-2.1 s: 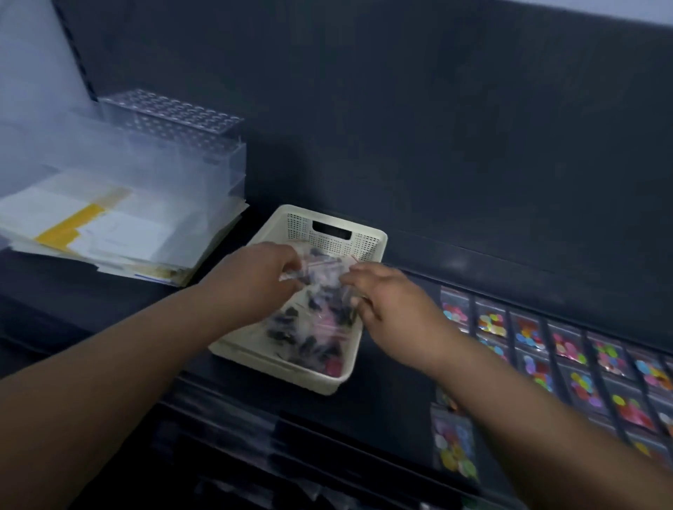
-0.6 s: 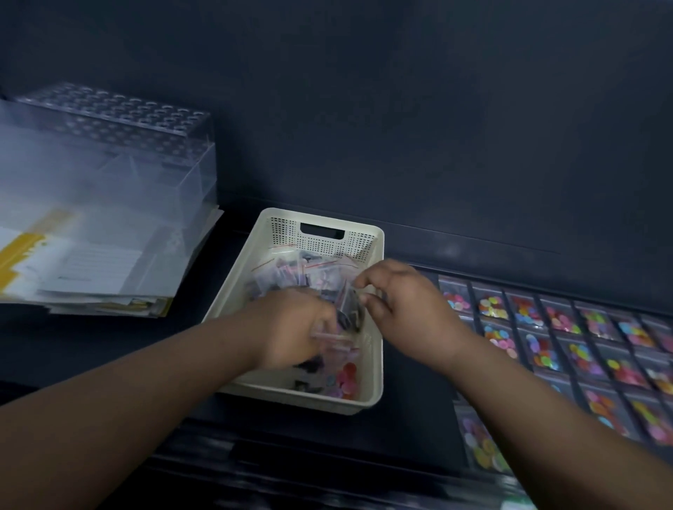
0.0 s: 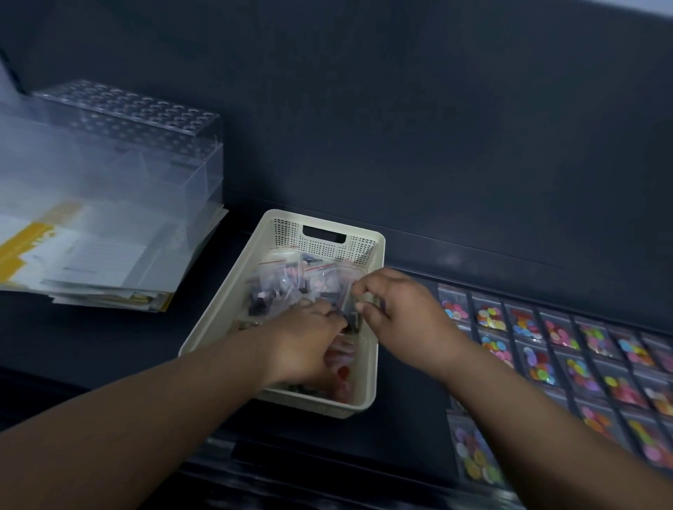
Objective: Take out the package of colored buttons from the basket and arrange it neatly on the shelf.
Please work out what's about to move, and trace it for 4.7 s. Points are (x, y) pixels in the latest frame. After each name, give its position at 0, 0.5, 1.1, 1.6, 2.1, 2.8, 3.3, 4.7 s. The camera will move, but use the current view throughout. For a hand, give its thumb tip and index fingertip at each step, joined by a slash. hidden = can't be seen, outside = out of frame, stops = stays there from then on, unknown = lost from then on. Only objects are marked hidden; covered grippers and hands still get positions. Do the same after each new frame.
bag of mostly pink and blue buttons: hidden (332, 322) (354, 276) (335, 279) (321, 261) (374, 285) (472, 316) (516, 453)
bag of green, white and pink buttons: hidden hidden hidden hidden hidden (344, 304) (509, 327) (549, 385)
left hand: (347, 387)/(350, 332) (332, 319)/(331, 322) (352, 287)/(354, 276) (328, 287)/(336, 282) (320, 267)/(320, 269) (338, 315)/(324, 304) (485, 321)/(489, 322) (518, 363)/(516, 373)
right hand: (359, 302)/(350, 297) (361, 299)/(353, 292) (360, 285)/(367, 278) (346, 286)/(357, 282) (330, 267)/(342, 271) (394, 279)/(402, 279) (494, 317)/(514, 321) (537, 433)/(552, 446)

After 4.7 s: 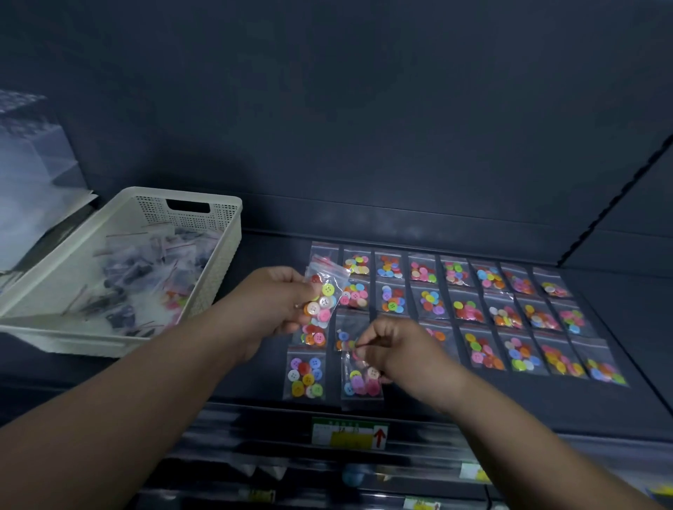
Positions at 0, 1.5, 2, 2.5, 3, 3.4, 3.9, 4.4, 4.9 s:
bag of mostly pink and blue buttons: (362, 376) (348, 388) stops
bag of green, white and pink buttons: (323, 293) (323, 289) (317, 288) (355, 303) (400, 386) stops
left hand: (323, 286)/(315, 293) (323, 281)/(313, 287) (316, 280)/(306, 288) (355, 299)/(348, 302) (358, 367)/(365, 375) (353, 373)/(364, 378) (334, 323)/(333, 310) (124, 260)/(131, 244) (190, 326)/(203, 295)
right hand: (355, 348)/(358, 354) (352, 387)/(341, 381) (365, 346)/(335, 325) (368, 305)/(365, 293) (415, 373)/(410, 353) (405, 389)/(393, 383) (362, 333)/(353, 315) (182, 256)/(177, 239) (186, 258)/(181, 252)

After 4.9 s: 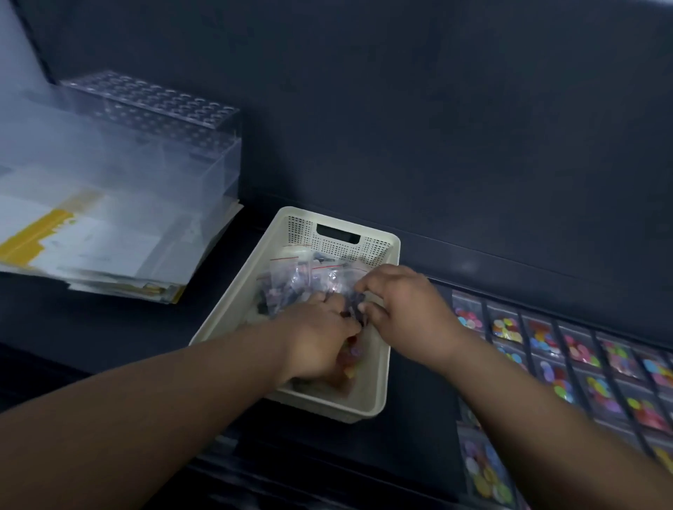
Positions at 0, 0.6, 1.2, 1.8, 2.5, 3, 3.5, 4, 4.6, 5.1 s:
bag of orange, pink and green buttons: hidden (332, 282) (473, 305) outside outside outside outside outside stops
bag of pink, white and green buttons: hidden hidden hidden hidden outside (647, 428) (653, 449) outside outside outside
left hand: (353, 379)/(357, 340) (326, 283)/(334, 270) (473, 290)/(467, 290) (667, 409)/(664, 410) outside (658, 433)/(653, 425) (667, 450)/(657, 438) outside outside outside
right hand: (362, 306)/(354, 296) (365, 277)/(360, 266) (455, 310)/(468, 304) outside outside outside outside outside outside outside

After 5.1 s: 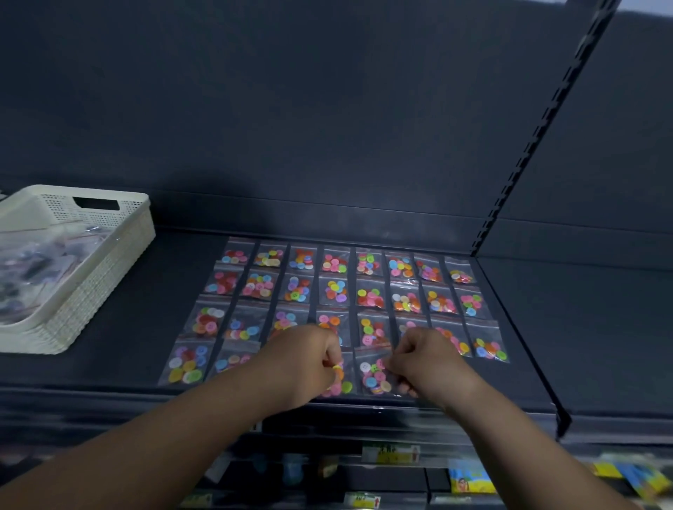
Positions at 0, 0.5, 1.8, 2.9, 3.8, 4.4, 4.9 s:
bag of red, white and blue buttons: hidden hidden (22, 267) outside outside outside outside
left hand: (336, 364)/(343, 357) (224, 287)/(227, 271) outside outside outside outside outside
right hand: (390, 361)/(395, 365) (266, 292)/(261, 260) (25, 264)/(4, 256) (1, 278)/(12, 245) (88, 228)/(92, 224) (102, 255)/(113, 237) (78, 249)/(63, 238)

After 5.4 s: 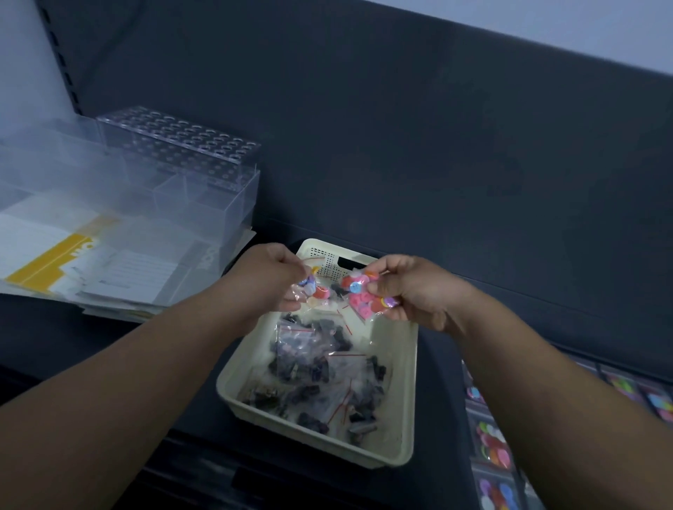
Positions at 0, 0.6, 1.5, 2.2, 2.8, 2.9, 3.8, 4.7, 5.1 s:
bag of mostly bright pink buttons: (367, 295) (441, 328) (440, 300) (460, 302) outside outside outside outside outside
bag of red, white and blue buttons: (311, 287) (393, 312) (387, 307) (434, 283) (666, 442) outside outside outside outside
left hand: (306, 271)/(307, 274) (387, 289)/(391, 293) (387, 307)/(393, 287) (444, 287)/(426, 263) (666, 418)/outside outside outside outside outside
right hand: (364, 289)/(364, 276) (438, 315)/(440, 297) (440, 298)/(442, 287) (453, 297)/(454, 287) outside outside outside outside outside

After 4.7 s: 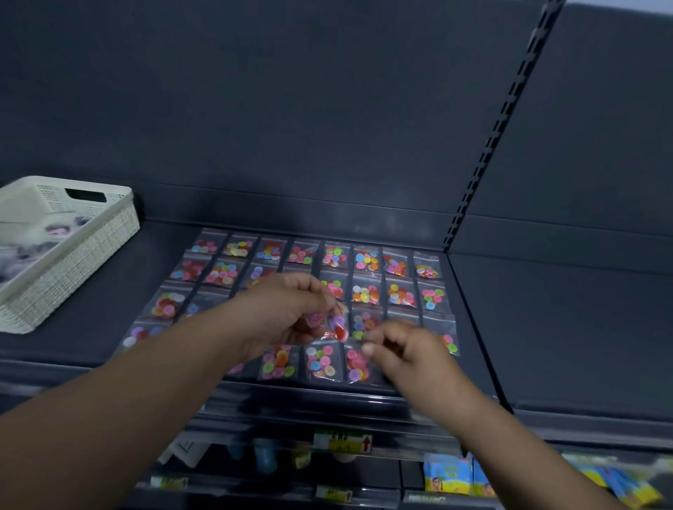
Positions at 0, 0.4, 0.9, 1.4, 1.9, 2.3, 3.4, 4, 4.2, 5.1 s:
bag of red, white and blue buttons: (333, 324) (371, 331) (390, 321) (392, 322) (403, 327) (404, 366) (416, 380) stops
bag of purple, pink and orange buttons: (314, 320) (348, 326) (354, 329) (361, 331) (367, 333) (333, 337) (400, 336) (414, 344) (438, 340) (444, 378)
left hand: (335, 302)/(338, 304) (366, 312)/(369, 308) (382, 326)/(375, 324) (387, 328)/(379, 329) (382, 327)/(376, 332) (356, 319)/(354, 327) (403, 346)/(394, 317) (412, 320)/(406, 322) (405, 321)/(402, 321) (384, 375)/(388, 367)
right hand: (363, 345)/(363, 349) (375, 314)/(376, 321) (399, 305)/(390, 300) (391, 309)/(392, 301) (416, 311)/(418, 321) (414, 352)/(414, 350) (400, 331)/(402, 332) (418, 339)/(415, 322) (445, 341)/(452, 331) (445, 378)/(433, 378)

